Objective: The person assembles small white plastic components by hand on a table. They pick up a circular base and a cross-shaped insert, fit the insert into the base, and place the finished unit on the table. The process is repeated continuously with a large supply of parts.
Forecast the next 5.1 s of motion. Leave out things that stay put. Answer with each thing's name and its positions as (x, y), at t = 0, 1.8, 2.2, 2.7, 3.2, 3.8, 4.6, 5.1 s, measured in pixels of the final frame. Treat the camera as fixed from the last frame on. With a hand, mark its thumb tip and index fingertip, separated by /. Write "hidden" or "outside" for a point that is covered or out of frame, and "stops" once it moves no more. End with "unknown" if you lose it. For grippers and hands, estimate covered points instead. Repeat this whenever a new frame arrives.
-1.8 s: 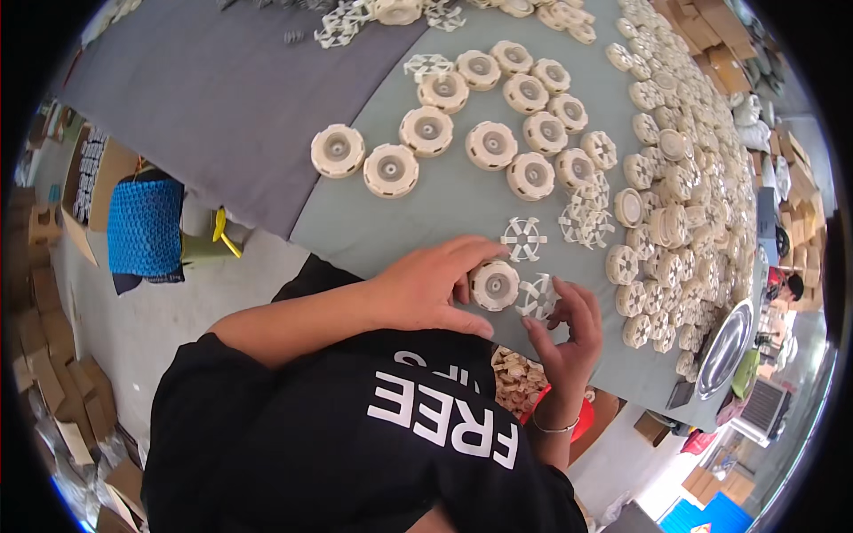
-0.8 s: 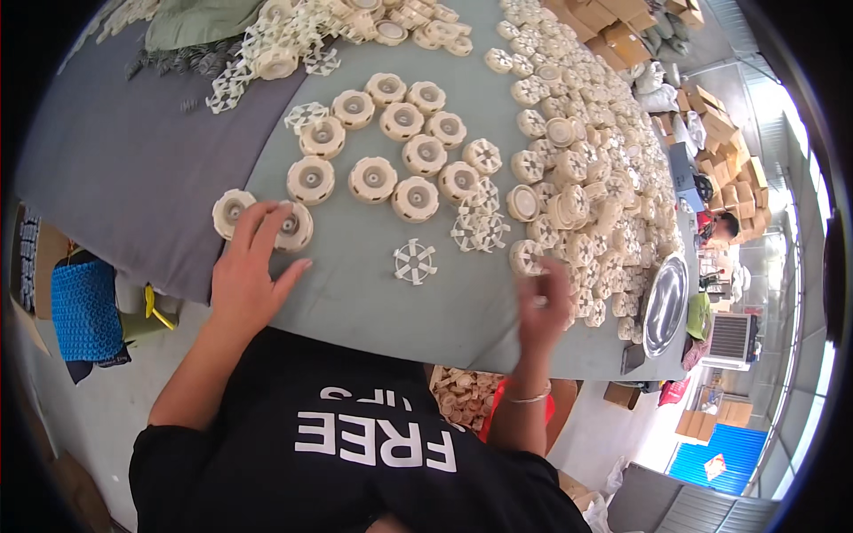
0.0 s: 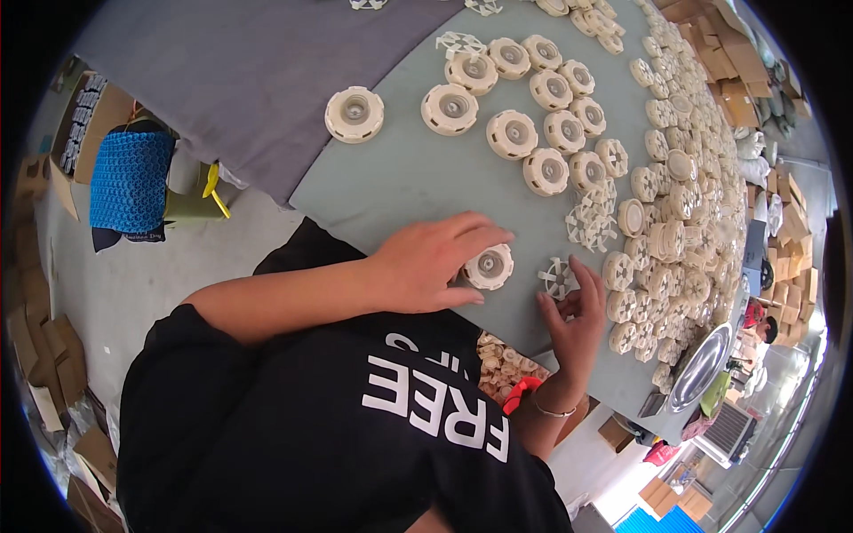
round cream plastic base: (546, 171) (531, 200) (503, 268) (503, 265) (500, 264) (506, 266) (502, 290) (650, 276)
white spoked plastic insert: hidden (579, 248) (574, 289) (504, 266) (500, 266) (506, 264) (501, 288) (646, 275)
left hand: (473, 295)/(510, 237) (507, 222)/(534, 178) (480, 291)/(512, 241) (497, 284)/(510, 232) (492, 279)/(504, 221) (483, 284)/(505, 219) (494, 299)/(521, 265) (492, 220)/(511, 168)
right hand: (541, 299)/(572, 261) (572, 255)/(588, 240) (560, 299)/(590, 274) (503, 297)/(519, 245) (503, 297)/(507, 242) (483, 296)/(544, 239) (477, 313)/(522, 265) (626, 282)/(658, 274)

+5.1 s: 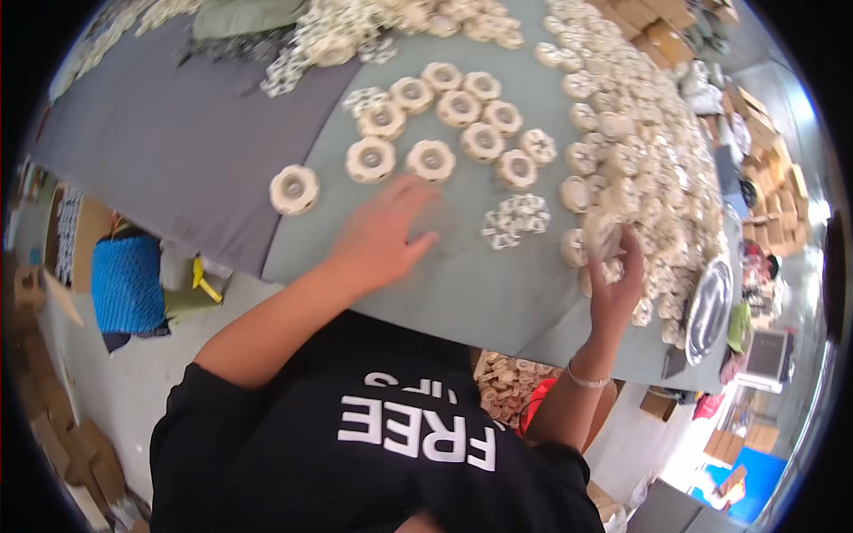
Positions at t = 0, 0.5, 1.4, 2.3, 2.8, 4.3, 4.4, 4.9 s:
round cream plastic base: (431, 161) (437, 199) (432, 282) (431, 281) (430, 281) hidden hidden hidden
round cream plastic base: (371, 160) (371, 160) (371, 160) (371, 160) (371, 160) (439, 287) stops
white spoked plastic insert: hidden hidden (495, 283) (525, 252) (475, 276) hidden hidden hidden
white spoked plastic insert: hidden hidden (475, 295) (497, 252) (459, 228) (459, 228) (479, 287) (481, 282)
left hand: (433, 242)/(435, 191) (407, 224)/(420, 177) (421, 308)/(441, 258) (478, 260)/(490, 235) (460, 203)/(456, 179) (429, 312)/(447, 263) (431, 311)/(448, 264) (437, 308)/(447, 270)
right hand: (588, 252)/(619, 232) (499, 224)/(534, 189) (491, 304)/(508, 267) (513, 280)/(542, 239) (483, 306)/(489, 247) (508, 270)/(517, 249) (490, 297)/(501, 257) (487, 310)/(501, 262)

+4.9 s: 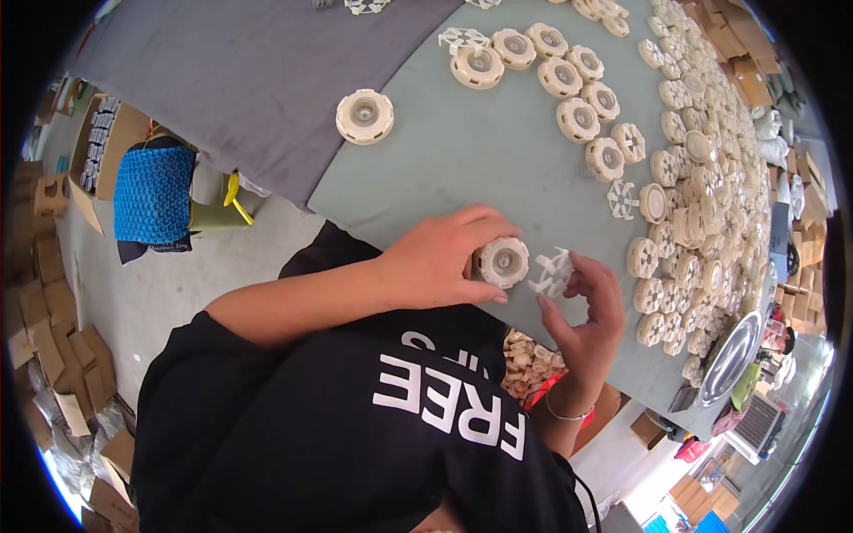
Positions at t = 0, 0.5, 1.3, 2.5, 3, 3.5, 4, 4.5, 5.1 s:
round cream plastic base: (503, 261) (503, 261) (585, 249) hidden hidden hidden hidden hidden hidden
round cream plastic base: (364, 116) (364, 116) (364, 116) (483, 223) (485, 238) (613, 227) hidden hidden hidden
round cream plastic base: (605, 159) (605, 159) (605, 159) (605, 159) (605, 159) (605, 159) (584, 165) (515, 175) (518, 177)
white spoked plastic insert: (552, 272) (542, 266) (587, 249) hidden hidden hidden hidden hidden hidden
white spoked plastic insert: (622, 200) (622, 200) (622, 200) (569, 278) (500, 250) (613, 227) hidden hidden hidden
white spoked plastic insert: (462, 39) (462, 39) (462, 39) (462, 39) (462, 39) (462, 39) (462, 39) (463, 39) (571, 204)
left hand: (498, 285)/(519, 248) (499, 278)/(516, 242) (455, 235)/(468, 183) (472, 252)/(494, 203) (478, 250)/(491, 204) (481, 221)/(494, 177) (545, 178)/(547, 166) (475, 141)/(477, 126) (509, 209)/(518, 151)
right hand: (544, 301)/(574, 256) (540, 297)/(561, 248) (584, 276)/(610, 240) (556, 301)/(581, 260) (508, 278)/(518, 226) (610, 256)/(636, 227) (582, 181)/(592, 157) (475, 65)/(491, 39) (570, 239)/(592, 189)

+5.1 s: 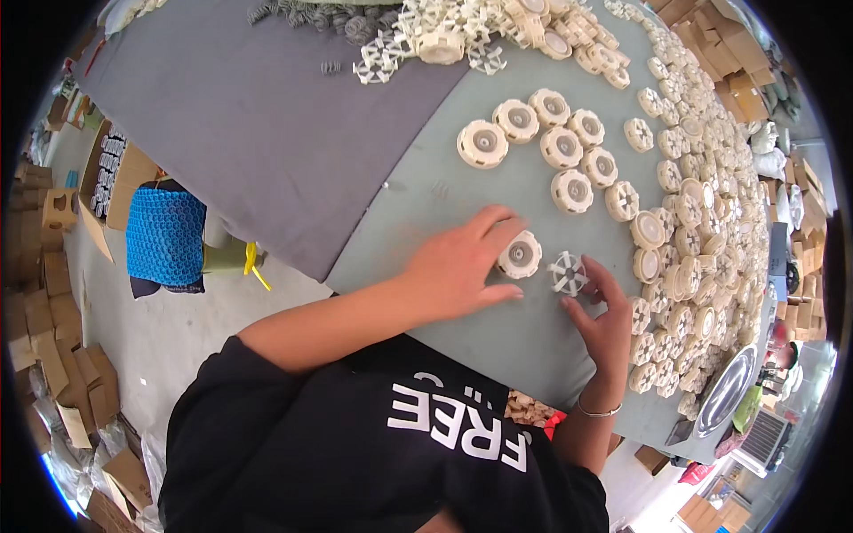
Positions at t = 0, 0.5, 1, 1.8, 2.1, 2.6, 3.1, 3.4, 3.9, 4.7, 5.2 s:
round cream plastic base: (518, 253) (507, 281) (499, 277) hidden hidden hidden hidden hidden hidden hidden hidden
round cream plastic base: (482, 144) (482, 144) (482, 144) (482, 144) (473, 165) (456, 201) (438, 220) stops
round cream plastic base: (516, 120) (516, 120) (516, 120) (516, 120) (506, 134) (488, 160) (472, 180) stops
round cream plastic base: (549, 107) (549, 107) (549, 107) (549, 107) (549, 107) (549, 107) (501, 128) (500, 145) stops
round cream plastic base: (585, 128) (585, 128) (585, 128) (585, 128) (585, 128) (534, 163) (532, 186) stops
round cream plastic base: (561, 147) (561, 147) (561, 147) (561, 147) (552, 142) (509, 202) (501, 238) stops
round cream plastic base: (572, 191) (572, 191) (572, 191) (572, 191) (572, 191) (540, 250) (528, 279) (528, 279) (528, 279) (528, 279) (518, 311)
white spoked plastic insert: (568, 273) (562, 268) (503, 278) hidden hidden hidden hidden hidden hidden hidden hidden
white spoked plastic insert: hidden hidden hidden hidden hidden hidden hidden hidden hidden (608, 258) (554, 336)
bunch of white spoked inserts: (393, 51) (393, 51) (393, 51) (393, 51) (393, 51) (393, 51) (393, 51) (425, 29) (424, 79) (391, 71) (391, 71)
round cream plastic base: hidden hidden hidden hidden hidden (438, 44) (438, 44) (419, 59) (384, 91) (374, 109) (374, 109)
left hand: (509, 282)/(519, 227) (503, 312)/(515, 252) (488, 282)/(505, 241) (552, 217)/(579, 169) (547, 146)/(544, 97) (464, 177)/(476, 130) (451, 135)/(458, 107) (445, 49)/(451, 8) (444, 137)/(464, 107) (473, 301)/(491, 263) (502, 331)/(535, 285)
right hand: (566, 302)/(588, 254) (559, 301)/(570, 252) (506, 307)/(512, 257) (618, 210)/(625, 185) (600, 167)/(606, 147) (500, 180)/(514, 139) (478, 125)/(479, 102) (525, 52)/(564, 32) (532, 148)/(531, 128) (591, 262)/(611, 229) (544, 363)/(569, 311)

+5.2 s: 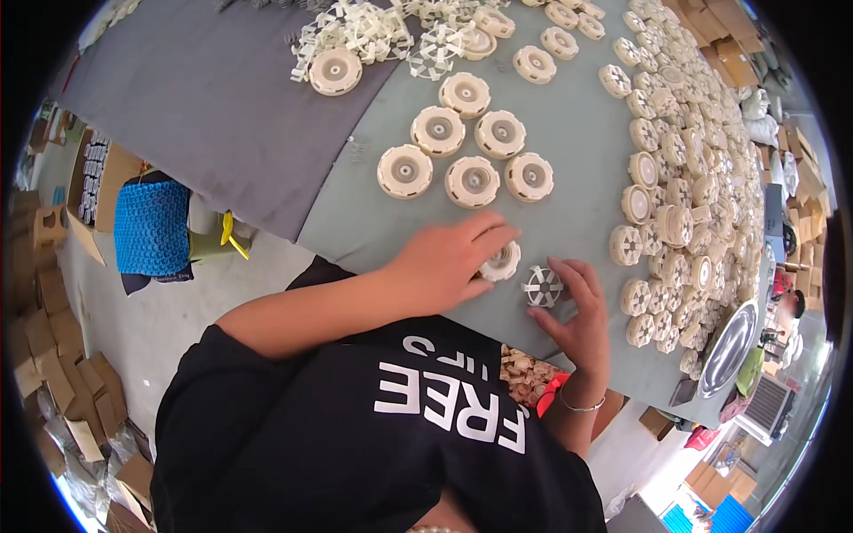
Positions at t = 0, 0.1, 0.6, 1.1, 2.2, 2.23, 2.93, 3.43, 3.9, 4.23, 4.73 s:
round cream plastic base: (472, 181) (472, 181) (472, 181) (472, 181) (430, 185) (428, 176) (460, 158) (489, 251) (492, 263) stops
white spoked plastic insert: (541, 286) (543, 281) (543, 271) (486, 266) hidden hidden hidden hidden hidden hidden hidden
white spoked plastic insert: hidden hidden hidden hidden hidden hidden (534, 151) (584, 196) (544, 274) (514, 269) (492, 265)
left hand: (486, 283)/(514, 231) (478, 296)/(505, 243) (487, 294)/(500, 248) (475, 275)/(495, 229) (440, 199)/(450, 148) (435, 188)/(445, 137) (444, 178)/(449, 130) (473, 278)/(492, 223) (485, 295)/(500, 233) (491, 265)/(484, 227) (473, 269)/(488, 230)
right hand: (534, 315)/(555, 258) (537, 312)/(554, 258) (535, 302)/(551, 255) (490, 296)/(497, 246) (420, 56)/(439, 29) (429, 49)/(453, 21) (515, 163)/(538, 142) (567, 213)/(593, 174) (543, 302)/(561, 253) (516, 294)/(534, 248) (492, 290)/(506, 243)

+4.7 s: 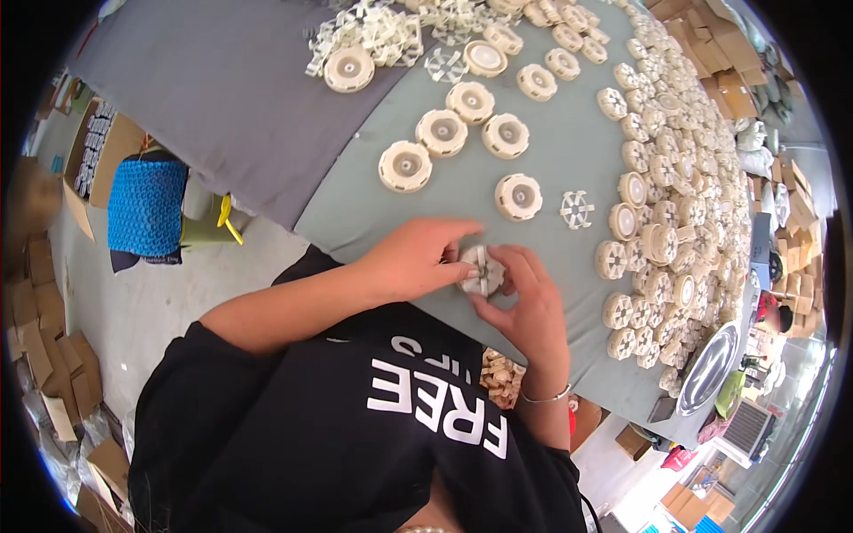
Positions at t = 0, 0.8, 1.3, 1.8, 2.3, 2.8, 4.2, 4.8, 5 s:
round cream plastic base: (405, 167) (405, 167) (405, 167) (405, 167) (405, 167) (413, 172) (456, 256) stops
round cream plastic base: (518, 196) (482, 263) (479, 262) (473, 258) (475, 264) hidden hidden hidden hidden
white spoked plastic insert: (576, 209) (563, 262) (540, 265) (483, 260) (476, 263) hidden hidden hidden hidden
white spoked plastic insert: (445, 64) (445, 64) (445, 64) (445, 64) (445, 64) (445, 64) (466, 257) stops
left hand: (463, 272)/(480, 237) (472, 292)/(497, 247) (474, 289)/(500, 242) (479, 280)/(485, 233) (464, 268)/(487, 230) (415, 205)/(417, 143) (455, 281)/(453, 230) (437, 278)/(463, 235) (446, 275)/(462, 237)
right hand: (479, 294)/(496, 249) (551, 254)/(561, 250) (541, 282)/(568, 245) (496, 293)/(503, 251) (467, 296)/(487, 248) (471, 91)/(481, 69) (479, 286)/(489, 237) (484, 291)/(484, 242) (474, 289)/(477, 241)

